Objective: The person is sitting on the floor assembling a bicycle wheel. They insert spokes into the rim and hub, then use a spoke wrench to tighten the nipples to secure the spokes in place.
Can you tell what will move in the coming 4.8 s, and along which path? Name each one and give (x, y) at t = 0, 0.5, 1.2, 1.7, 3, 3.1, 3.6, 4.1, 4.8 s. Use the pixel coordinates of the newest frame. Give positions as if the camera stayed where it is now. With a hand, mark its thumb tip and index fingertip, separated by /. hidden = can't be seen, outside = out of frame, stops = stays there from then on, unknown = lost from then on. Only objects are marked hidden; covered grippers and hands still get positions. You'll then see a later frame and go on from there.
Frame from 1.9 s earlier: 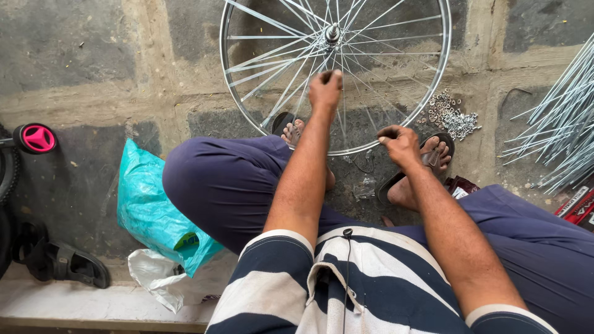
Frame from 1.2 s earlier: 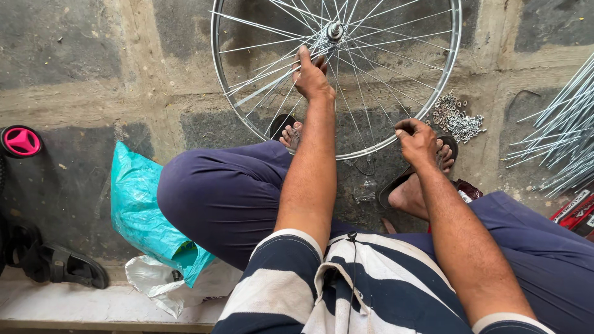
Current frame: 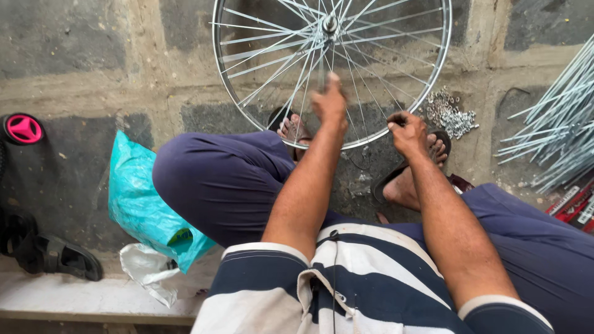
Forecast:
silver spoked bicycle wheel: (331, 30) (321, 62) (317, 73) (314, 73) (308, 45) (308, 44) (315, 38) (321, 34) (320, 29)
left hand: (332, 78)/(329, 90) (369, 118)/(356, 109) (374, 113)/(366, 114) (372, 114)/(362, 114) (375, 124)/(378, 116) (377, 123)/(376, 117) (372, 116)/(378, 117) (374, 119)/(380, 120) (374, 121)/(382, 118)
right hand: (390, 124)/(389, 119) (396, 130)/(395, 124) (378, 134)/(389, 129) (375, 132)/(389, 131) (375, 133)/(385, 130) (375, 134)/(384, 130) (417, 126)/(421, 121) (425, 117)/(428, 115) (465, 115)/(467, 111)

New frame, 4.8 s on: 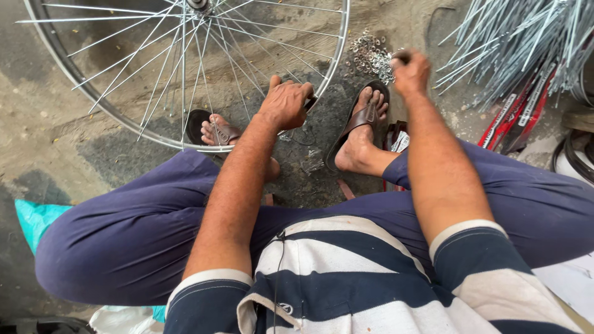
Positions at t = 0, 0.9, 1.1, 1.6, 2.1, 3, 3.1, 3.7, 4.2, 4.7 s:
silver spoked bicycle wheel: (193, 17) (200, 29) (197, 37) (213, 20) (215, 26) (198, 80) (200, 79) (204, 74) (195, 25) (198, 33)
left hand: (298, 105)/(306, 99) (300, 102)/(305, 100) (285, 87)/(285, 79) (287, 118)/(279, 109) (277, 114)/(274, 106) (299, 98)/(292, 97) (299, 100)/(292, 97) (299, 99)/(293, 98) (304, 108)/(296, 96) (302, 110)/(294, 98)
right hand: (394, 61)/(396, 56) (416, 71)/(413, 66) (421, 51)/(420, 50) (347, 79)/(344, 72) (344, 116)/(339, 106) (314, 115)/(323, 108) (312, 113)/(322, 107) (310, 110)/(321, 108) (311, 114)/(321, 108) (397, 84)/(406, 81)

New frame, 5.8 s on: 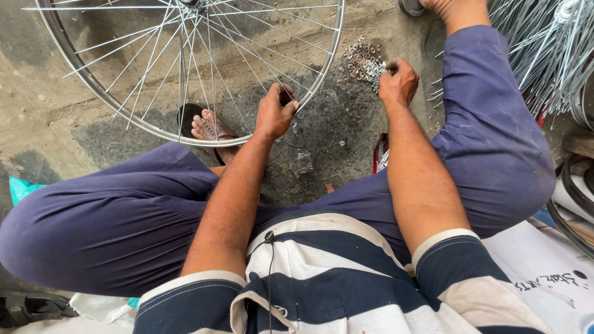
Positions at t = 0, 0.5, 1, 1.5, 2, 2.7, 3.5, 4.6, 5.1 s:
silver spoked bicycle wheel: (190, 17) (193, 22) (192, 21) (191, 21) (189, 32) (189, 32) (182, 16) (188, 18) (188, 18)
left hand: (298, 101)/(287, 92) (300, 101)/(288, 93) (296, 101)/(284, 94) (295, 96)/(280, 91) (329, 89)/(325, 73) (307, 96)/(306, 89) (195, 45)/(197, 40) (187, 33)/(183, 48) (224, 53)/(228, 60)
right hand: (388, 71)/(388, 66) (367, 63)/(370, 60) (370, 66)/(373, 61) (367, 66)/(368, 62) (338, 70)/(336, 71) (313, 100)/(312, 93) (299, 116)/(297, 111) (292, 119)/(290, 117) (295, 115)/(292, 111)

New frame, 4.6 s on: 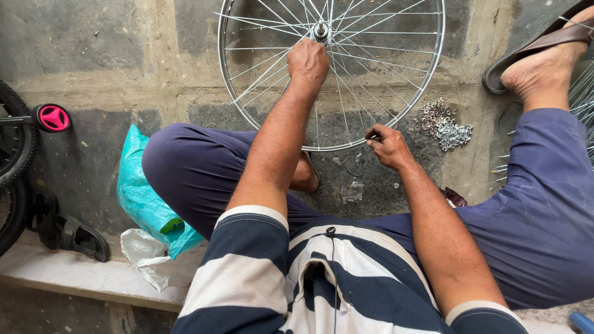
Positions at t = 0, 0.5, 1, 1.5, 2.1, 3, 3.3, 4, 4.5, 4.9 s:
silver spoked bicycle wheel: (328, 37) (328, 37) (325, 35) (325, 35) (325, 28) (326, 40) (318, 65) (320, 78) (319, 76) (318, 67)
left hand: (315, 51)/(306, 61) (334, 74)/(334, 80) (284, 57)/(297, 63) (303, 64)/(302, 61) (302, 49)/(306, 46) (344, 121)/(339, 111) (362, 121)/(357, 116) (372, 110)/(370, 111) (372, 110)/(368, 111) (375, 121)/(370, 111)
right hand: (369, 140)/(367, 138) (373, 138)/(371, 134) (384, 130)/(383, 127) (383, 131)/(383, 127) (377, 131)/(376, 128) (385, 124)/(384, 117) (394, 128)/(394, 122) (379, 132)/(389, 128) (378, 129)/(387, 128) (378, 127)/(379, 123)

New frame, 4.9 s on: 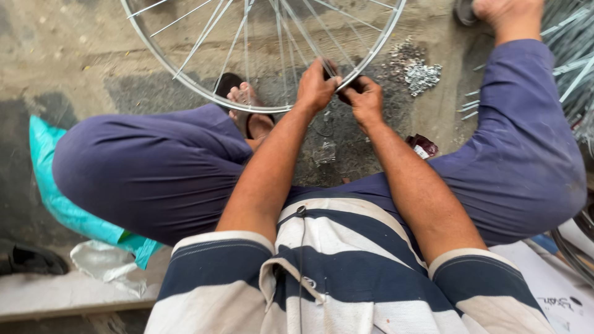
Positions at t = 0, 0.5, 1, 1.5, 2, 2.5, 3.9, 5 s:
silver spoked bicycle wheel: (263, 20) (263, 13) (270, 7) outside outside (284, 10) outside outside
left hand: (339, 78)/(331, 68) (347, 77)/(338, 64) (350, 79)/(338, 67) (359, 88)/(349, 75) (357, 95)/(347, 84) (353, 81)/(357, 79) (358, 91)/(359, 88) (355, 73)/(355, 63)
right hand: (342, 85)/(344, 80) (376, 84)/(380, 76) (393, 80)/(391, 81) (396, 74)/(398, 71) (432, 70)/(430, 69) (424, 69)/(426, 69) (385, 72)/(387, 66) (392, 60)/(395, 52)

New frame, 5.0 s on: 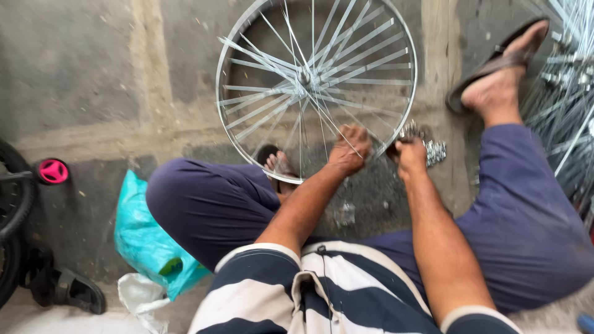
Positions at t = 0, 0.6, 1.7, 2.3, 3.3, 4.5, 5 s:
silver spoked bicycle wheel: (316, 85) (307, 85) (307, 117) (312, 76) stops
left hand: (363, 152)/(364, 145) (357, 155)/(350, 155) (363, 142)/(357, 142) (367, 150)/(361, 139) (366, 153)/(358, 143) (368, 153)/(358, 145) (345, 108)/(351, 98)
right hand: (397, 144)/(400, 138) (399, 142)/(401, 137) (370, 160)/(378, 157) (367, 159)/(369, 153) (365, 160)/(369, 156) (367, 159)/(370, 156) (371, 154)/(374, 153)

